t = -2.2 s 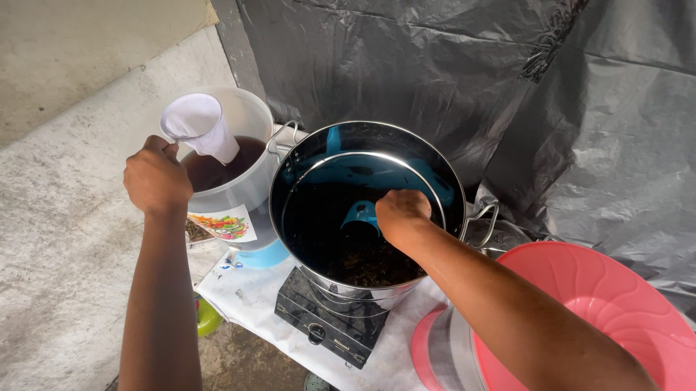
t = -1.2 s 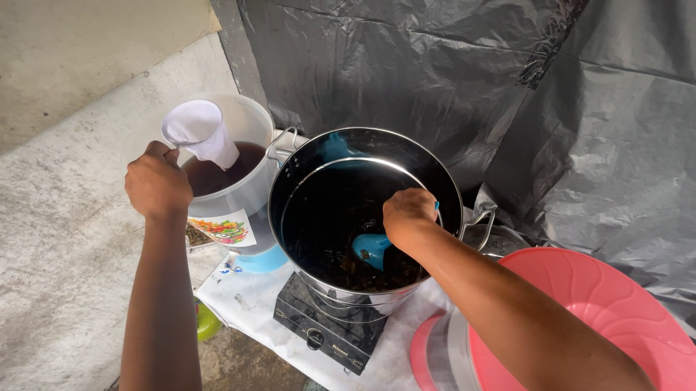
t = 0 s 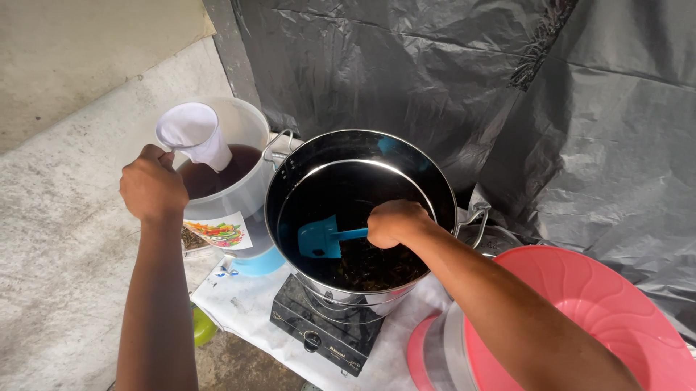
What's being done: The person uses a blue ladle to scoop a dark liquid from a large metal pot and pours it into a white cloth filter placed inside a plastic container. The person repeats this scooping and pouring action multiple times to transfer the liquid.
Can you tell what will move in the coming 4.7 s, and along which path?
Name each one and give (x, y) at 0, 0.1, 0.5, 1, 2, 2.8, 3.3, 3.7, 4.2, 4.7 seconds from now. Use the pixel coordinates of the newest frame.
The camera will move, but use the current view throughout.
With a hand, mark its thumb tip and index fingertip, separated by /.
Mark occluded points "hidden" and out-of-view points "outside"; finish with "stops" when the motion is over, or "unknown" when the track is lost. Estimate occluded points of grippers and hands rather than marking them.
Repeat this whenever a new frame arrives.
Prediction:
blue plastic ladle: (328, 237) (327, 232) (335, 217) (340, 222) (349, 231) (343, 221) (351, 219) (356, 219) (356, 223) (354, 225)
right hand: (389, 231)/(388, 242) (386, 230)/(388, 240) (390, 224)/(392, 232) (392, 237)/(393, 240) (404, 237)/(398, 237) (397, 229)/(393, 237) (397, 238)/(393, 241) (398, 243)/(395, 244) (397, 250)/(391, 234) (400, 237)/(393, 239)

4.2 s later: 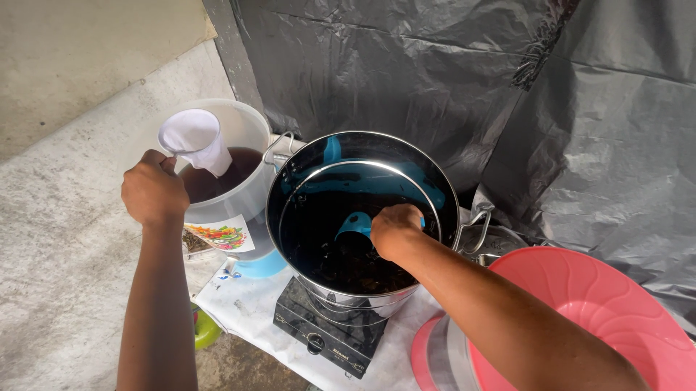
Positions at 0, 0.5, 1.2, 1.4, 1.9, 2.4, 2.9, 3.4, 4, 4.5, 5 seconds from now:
blue plastic ladle: (358, 225) (355, 227) (357, 223) (357, 223) (360, 225) (367, 217) (369, 223) (357, 209) (341, 211) (335, 227) (327, 220)
right hand: (399, 252)/(393, 236) (402, 239)/(396, 241) (392, 244)/(388, 251) (390, 241)/(385, 249) (396, 239)/(390, 241) (392, 237)/(389, 246) (411, 236)/(405, 234) (405, 244)/(393, 220) (391, 227)/(391, 236) (384, 237)/(378, 239) (360, 208)/(346, 199)

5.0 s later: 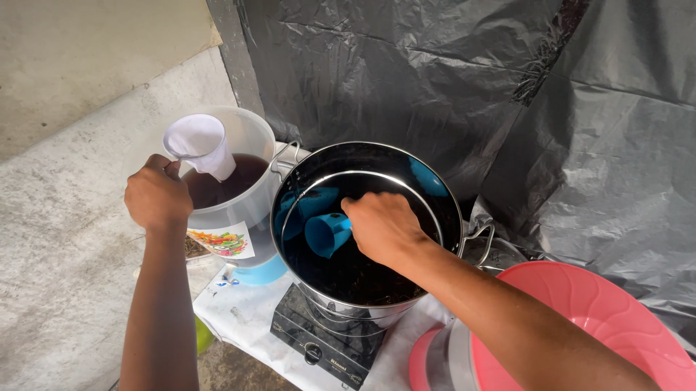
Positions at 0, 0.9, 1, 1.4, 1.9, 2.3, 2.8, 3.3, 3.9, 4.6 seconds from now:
blue plastic ladle: (332, 231) (338, 229) (339, 228) (337, 231) (336, 233) (337, 233) (346, 230) (355, 233) (377, 254) (335, 219)
right hand: (365, 221)/(351, 211) (349, 214)/(355, 207) (341, 214)/(355, 206) (336, 219)/(350, 209) (332, 220)/(344, 212) (331, 218)/(340, 215) (338, 219)/(354, 224) (346, 214)/(362, 221) (359, 197)/(379, 212) (337, 224)/(338, 216)

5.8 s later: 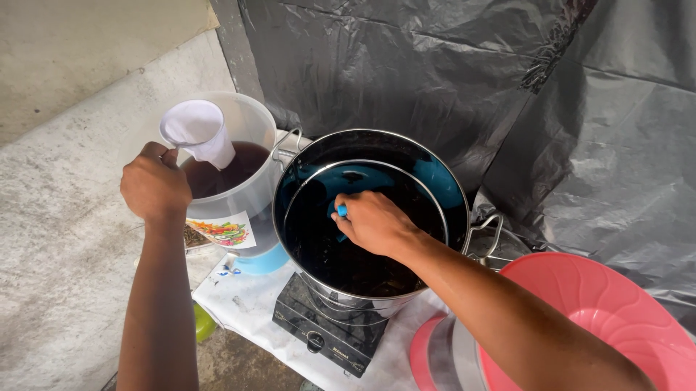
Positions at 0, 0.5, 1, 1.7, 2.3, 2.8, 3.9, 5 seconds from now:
blue plastic ladle: (341, 215) (344, 215) (347, 225) (354, 222) (361, 220) (359, 222) (348, 231) (365, 162)
right hand: (336, 216)/(344, 218) (336, 216)/(343, 220) (341, 216)/(344, 218) (352, 203)/(379, 221) (401, 208)/(395, 217) (395, 222)/(389, 236) (392, 206)/(419, 200) (470, 138)/(503, 164)

